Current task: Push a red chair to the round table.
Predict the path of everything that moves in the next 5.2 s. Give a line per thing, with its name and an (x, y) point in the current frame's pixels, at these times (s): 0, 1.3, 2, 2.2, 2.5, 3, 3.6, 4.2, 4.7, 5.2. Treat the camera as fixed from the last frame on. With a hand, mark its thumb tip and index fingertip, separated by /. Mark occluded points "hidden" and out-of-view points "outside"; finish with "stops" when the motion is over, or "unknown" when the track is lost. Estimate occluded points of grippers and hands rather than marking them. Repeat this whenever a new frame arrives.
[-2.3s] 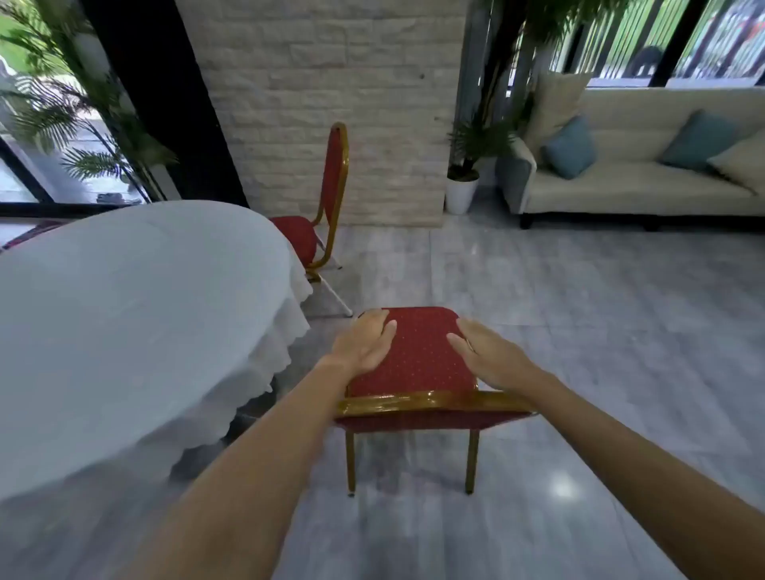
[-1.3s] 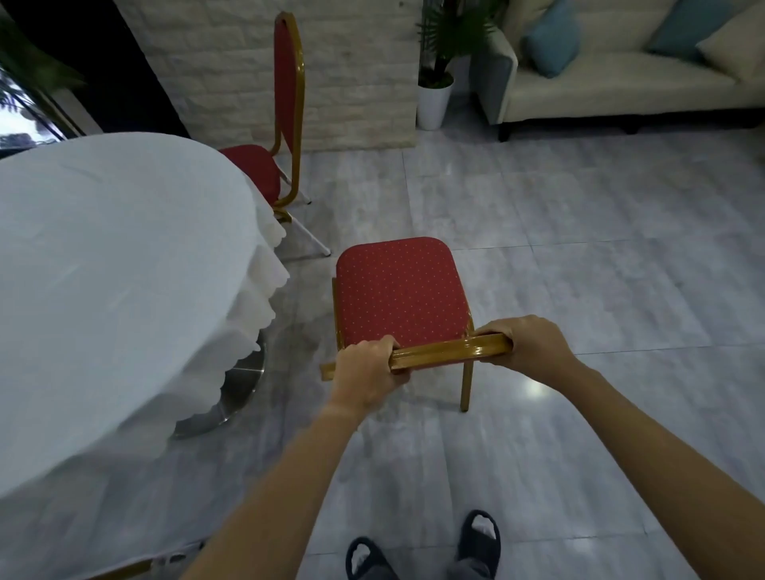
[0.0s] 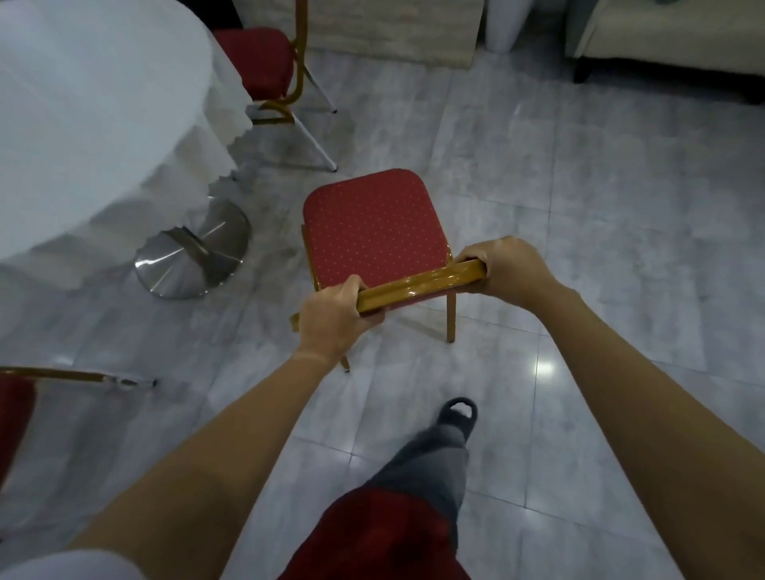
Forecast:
red chair with gold legs: (380, 257) (489, 218) (495, 254) (488, 255) (457, 251) (367, 234) (283, 223) (258, 224) (255, 226) (258, 216)
left hand: (383, 312)/(357, 301) (625, 214)/(598, 221) (711, 226)/(688, 242) (705, 229)/(677, 243) (659, 215)/(632, 229) (507, 175)/(488, 189) (345, 150)/(321, 166) (287, 137)/(262, 150) (276, 136)/(252, 148) (297, 76)/(263, 75)
right hand: (454, 289)/(452, 272) (658, 180)/(639, 169) (707, 180)/(684, 172) (700, 177)/(684, 172) (658, 167)/(643, 162) (513, 135)/(497, 128) (367, 116)/(352, 110) (312, 102)/(296, 96) (300, 101)/(284, 95) (337, 53)/(316, 25)

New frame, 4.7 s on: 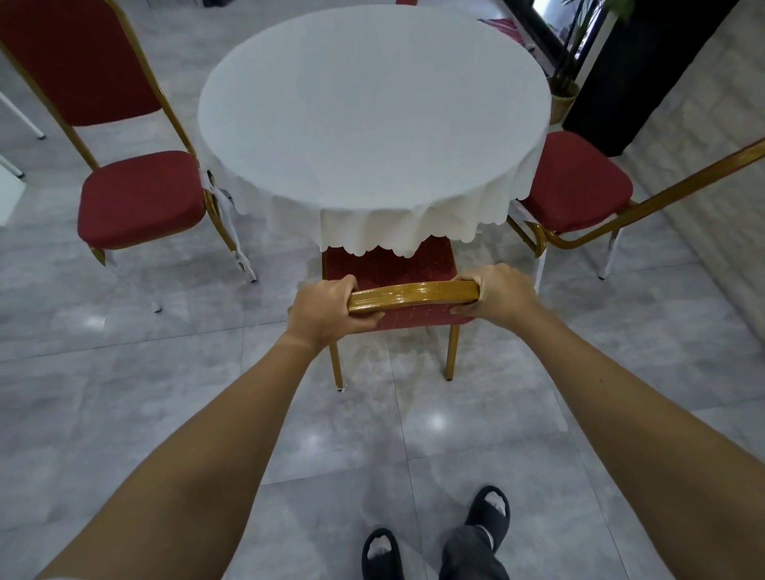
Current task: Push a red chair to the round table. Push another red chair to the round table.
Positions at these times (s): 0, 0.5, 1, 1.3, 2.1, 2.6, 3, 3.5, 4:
left hand: (382, 313)/(352, 299) (444, 308)/(424, 271) (696, 327)/(670, 288) outside outside outside outside outside/(763, 139) outside
right hand: (450, 310)/(447, 289) (540, 320)/(560, 275) outside outside outside outside outside outside outside

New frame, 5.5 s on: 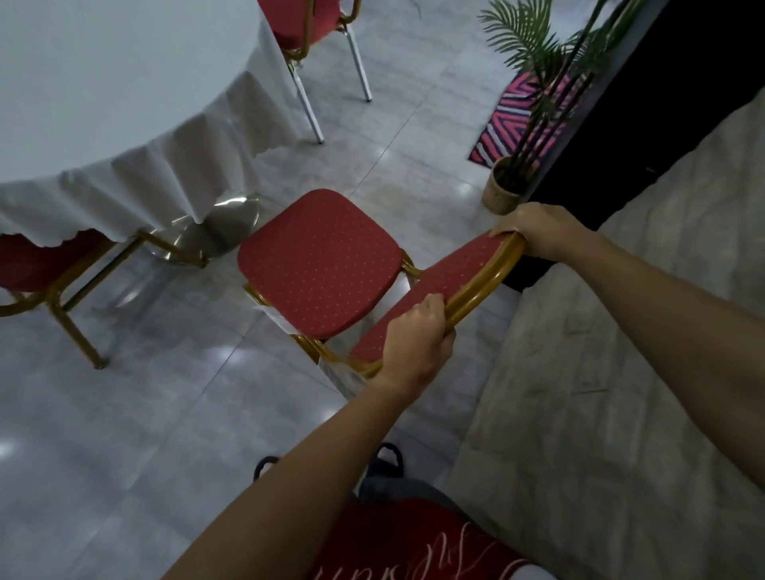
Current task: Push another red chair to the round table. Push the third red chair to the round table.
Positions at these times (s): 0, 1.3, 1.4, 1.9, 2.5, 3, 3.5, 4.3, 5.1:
red chair with white legs: (353, 285) (285, 227) (279, 225) (279, 222) (279, 218) (290, 195) stops
left hand: (450, 317)/(442, 303) (310, 199)/(305, 178) (301, 190)/(293, 172) (290, 178)/(277, 163) (305, 130)/(294, 123) (396, 51)/(377, 31) (456, 66)/(433, 56) outside outside
right hand: (515, 248)/(496, 247) (378, 141)/(367, 141) (366, 131)/(354, 132) (350, 113)/(337, 113) (357, 113)/(348, 72) (434, 75)/(443, 41) (487, 64)/(501, 49) outside outside

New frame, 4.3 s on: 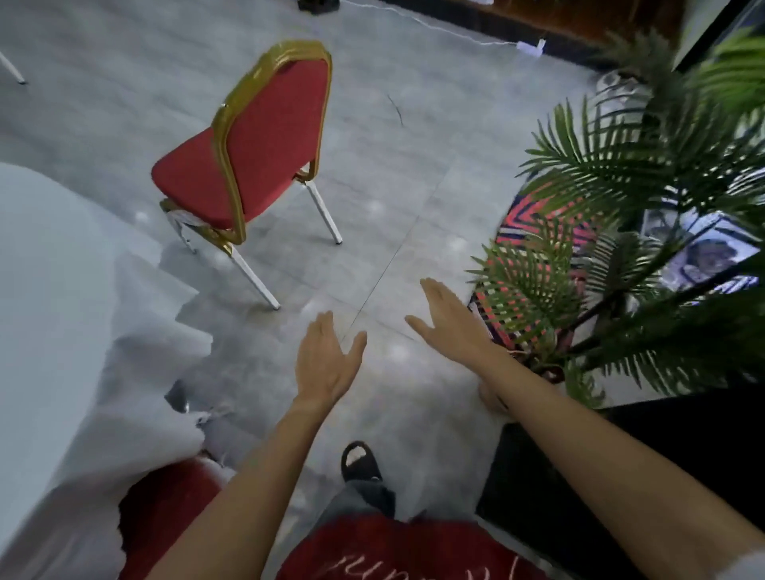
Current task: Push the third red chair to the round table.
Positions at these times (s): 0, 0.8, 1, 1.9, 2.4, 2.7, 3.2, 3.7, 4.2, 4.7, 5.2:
red chair with white legs: (239, 173) (239, 173) (239, 173) (246, 177) (258, 174) (259, 170) (258, 156) (255, 144) (271, 136) (267, 129) (263, 118)
left hand: (360, 332)/(330, 312) (341, 119)/(302, 102) (301, 74)/(258, 52) (269, 96)/(249, 105) (316, 88)/(300, 87) (326, 79)/(310, 78) (328, 13)/(314, 47) (323, 5)/(317, 25) outside outside outside
right hand: (408, 314)/(424, 279) (377, 111)/(380, 85) (335, 77)/(331, 42) (293, 72)/(301, 59) (333, 54)/(328, 50) (338, 44)/(333, 41) (331, 18)/(323, 17) outside outside outside outside

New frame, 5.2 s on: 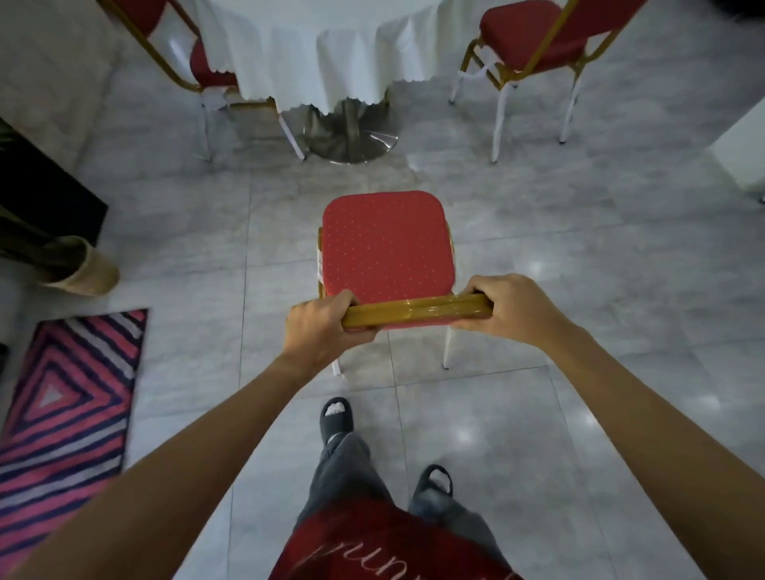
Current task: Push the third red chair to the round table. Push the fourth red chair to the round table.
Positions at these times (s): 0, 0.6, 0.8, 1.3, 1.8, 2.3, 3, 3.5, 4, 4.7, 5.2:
red chair with white legs: (388, 268) (388, 267) (386, 256) (374, 198) (360, 159) (358, 146) (359, 142) (345, 137) (378, 132) stops
left hand: (377, 325)/(352, 308) (382, 312)/(339, 309) (380, 289)/(339, 286) (360, 168)/(322, 167) (328, 95)/(306, 84) (308, 57)/(302, 44) (316, 41)/(304, 30) (401, 11)/outside (524, 32)/(514, 20) (579, 21)/(565, 14) outside
right hand: (451, 325)/(465, 303) (454, 309)/(483, 293) (450, 282)/(478, 266) (419, 174)/(437, 153) (385, 85)/(391, 73) (374, 46)/(374, 33) (374, 36)/(380, 16) (441, 35)/(452, 15) (580, 41)/(603, 26) (632, 23)/(651, 16) outside

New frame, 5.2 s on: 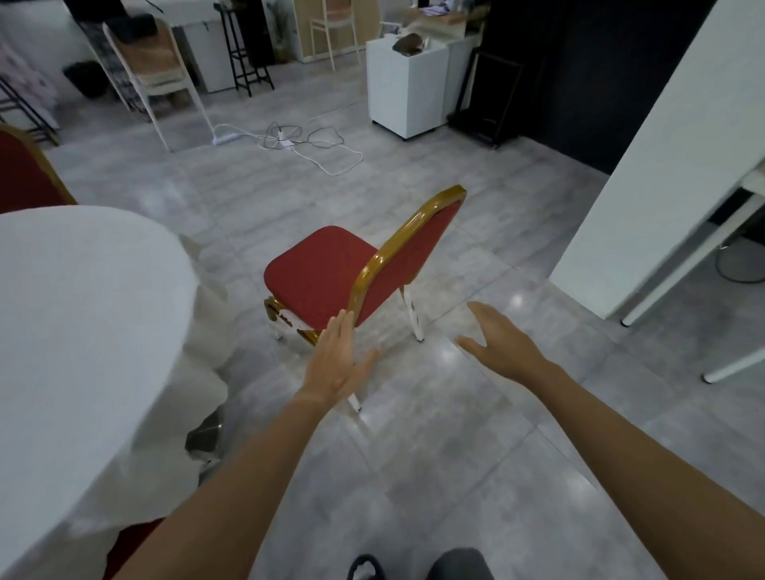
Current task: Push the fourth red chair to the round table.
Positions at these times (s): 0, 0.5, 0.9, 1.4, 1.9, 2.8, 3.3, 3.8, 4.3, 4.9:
red chair with white legs: (347, 277) (347, 277) (351, 281) (350, 284) (354, 286) (358, 262) (358, 249) (380, 246) (386, 245) (378, 248)
left hand: (380, 342)/(348, 308) (424, 233)/(387, 212) (412, 251)/(396, 247) (409, 247)/(390, 248) (444, 240)/(427, 241) (459, 171)/(445, 188) (455, 152)/(450, 156) (469, 127)/(468, 134) (472, 126)/(475, 133) (463, 123)/(470, 133)
right hand: (456, 336)/(471, 303) (458, 222)/(459, 185) (437, 217)/(436, 204) (439, 213)/(438, 207) (467, 201)/(459, 196) (459, 150)/(451, 151) (448, 125)/(441, 127) (448, 111)/(442, 110) (455, 104)/(435, 104) (446, 104)/(434, 111)

